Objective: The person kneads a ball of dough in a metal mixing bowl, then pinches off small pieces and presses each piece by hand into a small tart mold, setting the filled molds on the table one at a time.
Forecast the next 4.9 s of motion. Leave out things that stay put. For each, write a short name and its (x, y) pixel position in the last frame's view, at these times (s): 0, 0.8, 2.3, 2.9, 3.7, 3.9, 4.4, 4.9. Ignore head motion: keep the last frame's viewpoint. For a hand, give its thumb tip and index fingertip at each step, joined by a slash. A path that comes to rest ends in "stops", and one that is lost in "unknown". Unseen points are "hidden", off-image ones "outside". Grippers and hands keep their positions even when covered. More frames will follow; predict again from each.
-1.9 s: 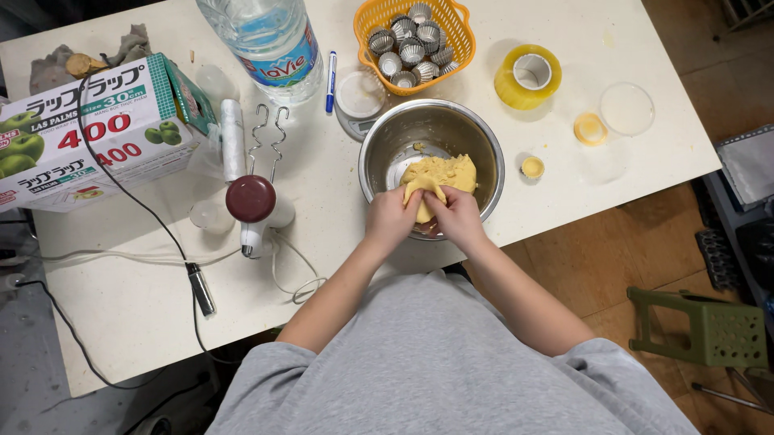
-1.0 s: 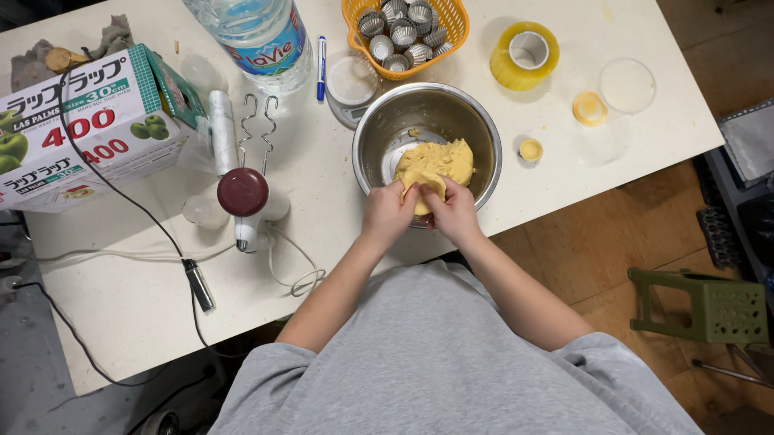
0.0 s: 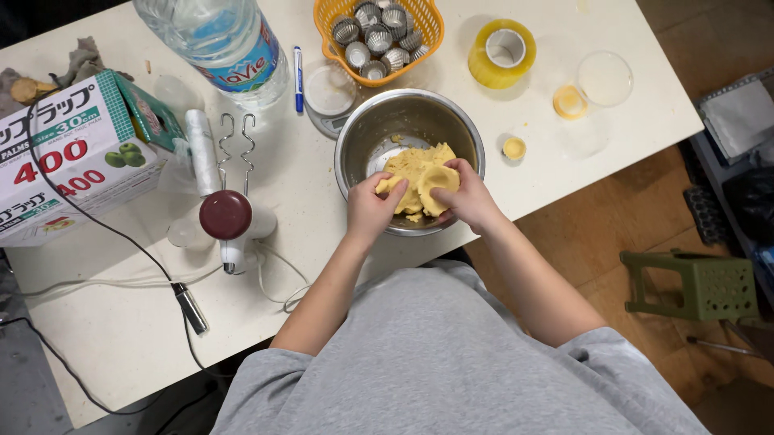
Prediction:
dough-lined fluted tart mold: (438, 185) (424, 171) (430, 166) (430, 175) (426, 176) (418, 169) (423, 172) (419, 176)
left hand: (406, 187)/(396, 180) (393, 169)/(394, 175) (406, 162)/(409, 165) (409, 172)/(408, 169) (423, 179)/(412, 163) (418, 168)/(411, 155) (424, 173)/(417, 160) (417, 177)/(409, 161)
right hand: (434, 191)/(441, 172) (422, 174)/(415, 164) (427, 164)/(414, 156) (427, 170)/(418, 165) (425, 171)/(414, 164) (424, 167)/(417, 166) (426, 168)/(417, 167) (423, 177)/(410, 175)

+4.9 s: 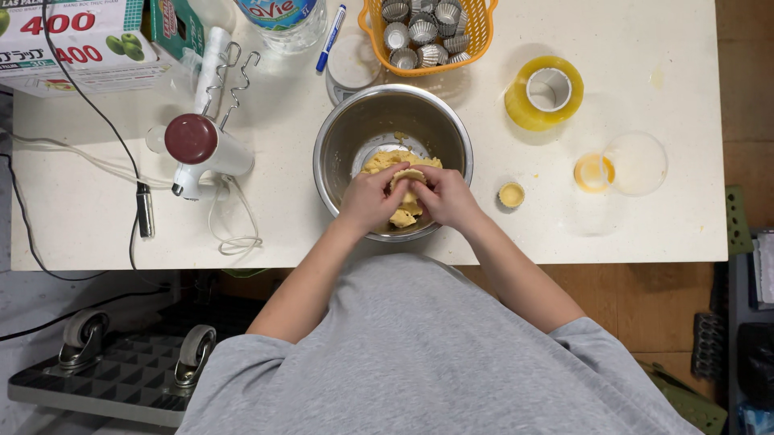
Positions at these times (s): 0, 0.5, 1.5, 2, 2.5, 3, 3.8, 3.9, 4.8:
dough-lined fluted tart mold: (409, 182) (409, 177) (411, 178) (411, 178) (411, 183) (411, 176) (426, 186) (428, 183) (422, 188)
left hand: (405, 183)/(406, 164) (404, 174)/(403, 161) (403, 175)/(404, 163) (406, 176)/(405, 164) (405, 182)/(405, 163) (403, 175)/(405, 152) (397, 169)/(401, 169) (402, 175)/(401, 175) (417, 173)/(399, 188)
right hand: (412, 185)/(402, 178) (413, 177)/(409, 165) (414, 175)/(408, 161) (415, 176)/(406, 165) (416, 185)/(406, 174) (415, 173)/(410, 156) (421, 181)/(411, 169) (422, 184)/(419, 169) (417, 182)/(414, 178)

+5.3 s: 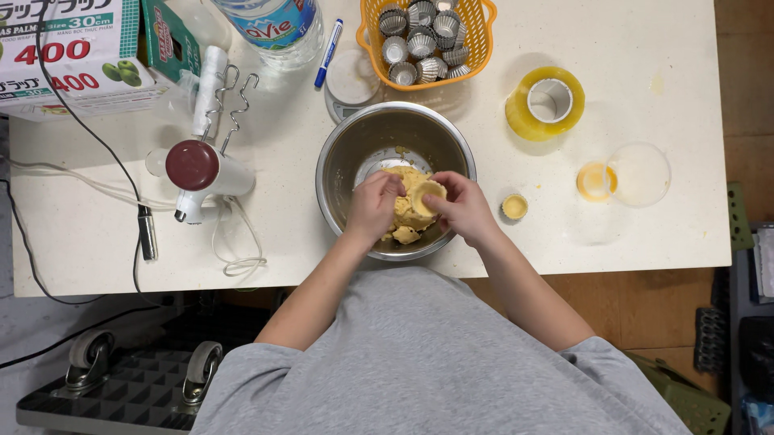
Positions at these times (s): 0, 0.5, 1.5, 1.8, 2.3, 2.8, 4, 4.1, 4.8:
dough-lined fluted tart mold: (428, 198) (422, 202) (428, 195) (424, 200) (433, 195) (425, 205) (436, 237) (439, 240) (394, 232)
left hand: (402, 177)/(402, 185) (401, 183)/(397, 183) (399, 178)/(401, 190) (415, 180)/(409, 191) (398, 181)/(399, 184) (399, 181)/(399, 183) (438, 208)/(446, 193) (442, 213)/(445, 191) (392, 207)/(390, 172)
right hand: (424, 195)/(426, 185) (422, 195)/(425, 181) (424, 193)/(418, 183) (422, 192)/(418, 190) (431, 188)/(426, 183) (423, 198)/(419, 188) (438, 230)/(433, 222) (439, 233)/(437, 226) (397, 216)/(394, 212)

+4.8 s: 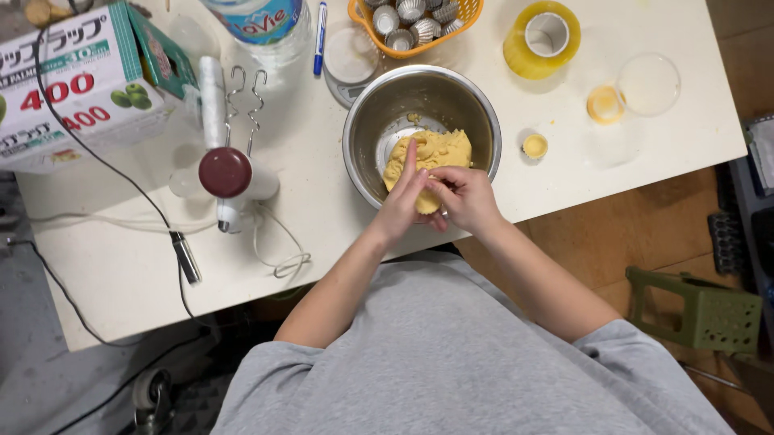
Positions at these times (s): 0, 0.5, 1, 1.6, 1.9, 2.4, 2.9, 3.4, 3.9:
left hand: (421, 172)/(407, 141) (416, 159)/(414, 125) (425, 163)/(423, 132) (429, 171)/(431, 142) (411, 155)/(429, 137) (406, 153)/(433, 135) (402, 153)/(428, 136) (410, 159)/(436, 143) (411, 169)/(442, 151)
right hand: (426, 180)/(422, 178) (423, 171)/(418, 165) (422, 181)/(417, 175) (430, 184)/(424, 182) (428, 182)/(420, 173) (422, 191)/(415, 170) (424, 186)/(417, 170) (430, 183)/(436, 151) (436, 207)/(450, 150)

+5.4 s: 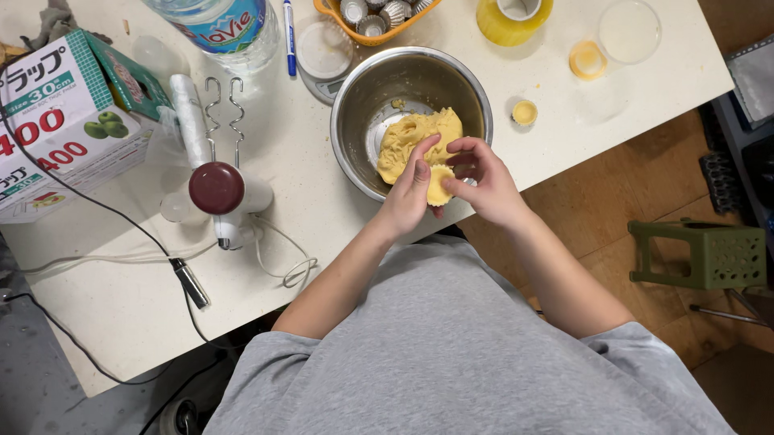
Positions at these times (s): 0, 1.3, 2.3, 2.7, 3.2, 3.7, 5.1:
dough-lined fluted tart mold: (439, 185) (510, 158) (520, 71) stops
small piece of yellow dough: hidden hidden hidden hidden (446, 145) (429, 135) (437, 136)
left hand: (416, 161)/(438, 137) (482, 131)/(490, 121) (349, 176)/(354, 161) (352, 164)/(365, 156) (365, 158)/(377, 154) (434, 142)/(423, 113) (445, 158)/(430, 124)
right hand: (446, 183)/(451, 150) (501, 196)/(498, 141) (449, 142)/(442, 121) (431, 181)/(431, 131) (427, 153)/(445, 136) (480, 94)/(431, 119) (453, 103)/(441, 123)

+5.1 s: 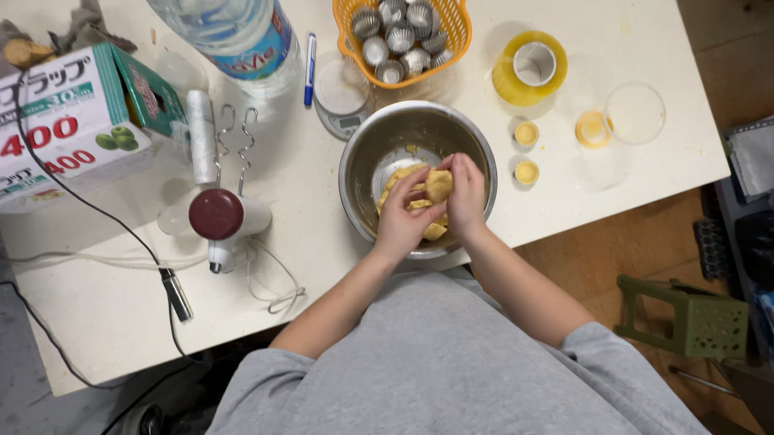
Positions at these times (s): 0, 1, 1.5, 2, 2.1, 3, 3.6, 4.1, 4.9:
small piece of yellow dough: (438, 185) (454, 188) (433, 204) (460, 187) (438, 184) (439, 218) (488, 178) (495, 161) (483, 148)
left hand: (443, 208)/(433, 173) (451, 205)/(435, 162) (424, 173)/(441, 153) (417, 174)/(429, 144) (426, 172)/(433, 142) (421, 190)/(424, 130) (408, 122)/(442, 85) (497, 183)/(481, 151) (467, 131)/(456, 108)
right hand: (457, 156)/(444, 172) (479, 159)/(447, 171) (417, 222)/(426, 164) (445, 169)/(442, 191) (443, 180)/(433, 177) (455, 240)/(440, 131) (567, 134)/(483, 94) (536, 131)/(482, 97) (489, 143)/(477, 137)

